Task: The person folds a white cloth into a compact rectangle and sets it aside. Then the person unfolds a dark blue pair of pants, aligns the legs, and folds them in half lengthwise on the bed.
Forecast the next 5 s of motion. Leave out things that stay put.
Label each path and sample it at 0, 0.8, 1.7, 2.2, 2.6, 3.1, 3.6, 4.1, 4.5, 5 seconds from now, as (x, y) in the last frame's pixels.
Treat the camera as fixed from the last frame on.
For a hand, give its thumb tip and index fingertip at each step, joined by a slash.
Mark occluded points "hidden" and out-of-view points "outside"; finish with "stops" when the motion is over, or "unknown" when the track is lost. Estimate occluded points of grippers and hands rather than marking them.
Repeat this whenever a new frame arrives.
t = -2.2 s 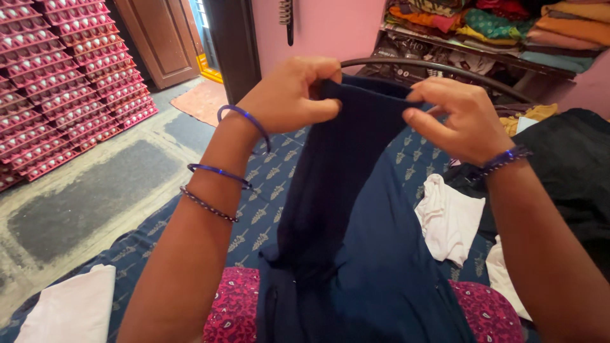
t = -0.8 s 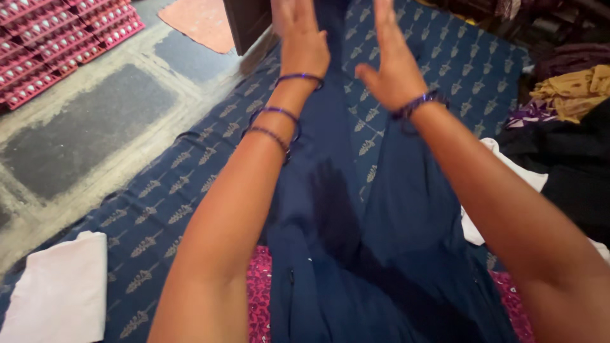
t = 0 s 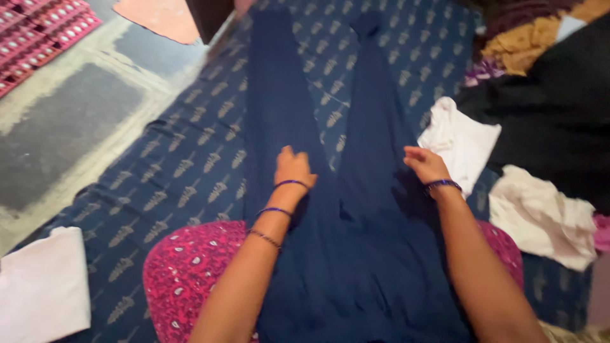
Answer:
dark blue pants: (341, 219) (339, 202) (336, 224) (336, 221) (339, 214) (338, 212) (355, 182) (333, 215) (343, 217) (339, 188)
left hand: (313, 176)/(303, 160) (337, 183)/(335, 177) (337, 177)/(331, 166) (334, 189)/(330, 184) (330, 190)/(328, 185) (349, 173)/(342, 171) (360, 75)/(343, 41) (390, 236)/(390, 213) (334, 234)/(333, 210) (294, 163)/(289, 161)
right hand: (406, 161)/(406, 150) (408, 179)/(415, 179) (392, 172)/(393, 168) (363, 184)/(361, 177) (395, 178)/(401, 172) (387, 162)/(405, 164) (407, 58)/(425, 32) (395, 157)/(405, 144) (369, 156)/(373, 142) (291, 124)/(283, 100)

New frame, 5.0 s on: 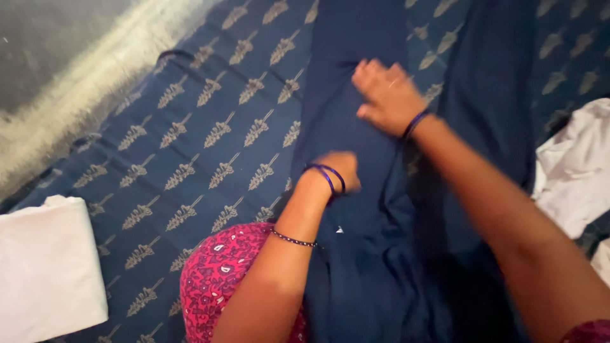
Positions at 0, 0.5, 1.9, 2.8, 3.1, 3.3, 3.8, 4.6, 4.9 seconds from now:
dark blue pants: (410, 233) (403, 207) (415, 224) (404, 245) (412, 263) (406, 273) (420, 261) (414, 256) (424, 279)
left hand: (354, 178)/(346, 170) (311, 154)/(305, 153) (359, 217)/(360, 213) (348, 235)/(342, 230) (331, 210)/(325, 197) (346, 206)/(344, 193) (416, 247)/(409, 246) (408, 289)/(424, 295) (425, 337)/(446, 338)
right hand: (362, 116)/(359, 77) (333, 181)/(324, 141) (354, 171)/(342, 140) (338, 150)/(358, 116) (338, 213)/(358, 176) (341, 258)/(343, 223) (425, 216)/(438, 187) (503, 190)/(508, 180) (474, 201)/(493, 191)

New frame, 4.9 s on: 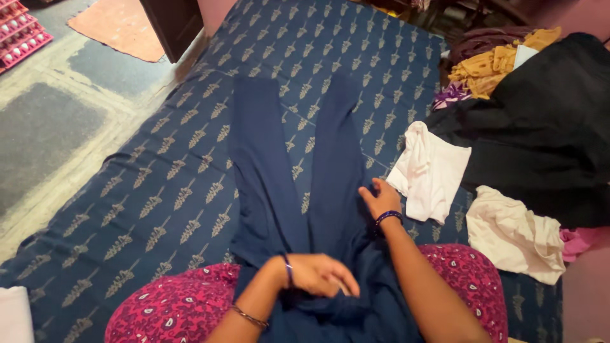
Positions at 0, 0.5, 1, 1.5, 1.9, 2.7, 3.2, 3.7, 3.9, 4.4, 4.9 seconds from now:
dark blue pants: (315, 243) (317, 249) (317, 230) (324, 240) (325, 237) (310, 213) (308, 209) stops
left hand: (333, 293)/(350, 289) (275, 197)/(278, 187) (280, 190)/(280, 181) (281, 190)/(281, 181) (281, 191)/(280, 183) (327, 226)/(340, 214) (336, 235)/(341, 232) (297, 205)/(264, 174) (304, 210)/(268, 181) (305, 207)/(271, 179) (305, 202)/(260, 174)
right hand: (362, 191)/(374, 181) (385, 209)/(396, 201) (348, 102)/(355, 89) (349, 105)/(348, 99) (355, 101)/(351, 101) (342, 171)/(333, 149) (333, 112)/(334, 94) (272, 179)/(262, 156) (256, 148)/(252, 123) (250, 127)/(252, 105) (322, 128)/(329, 110)

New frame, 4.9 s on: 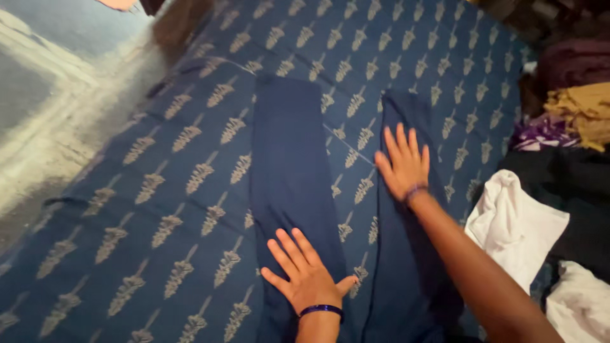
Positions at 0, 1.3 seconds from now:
left hand: (356, 278)/(291, 229) (344, 314)/(318, 264)
right hand: (378, 154)/(390, 126) (391, 301)/(399, 252)

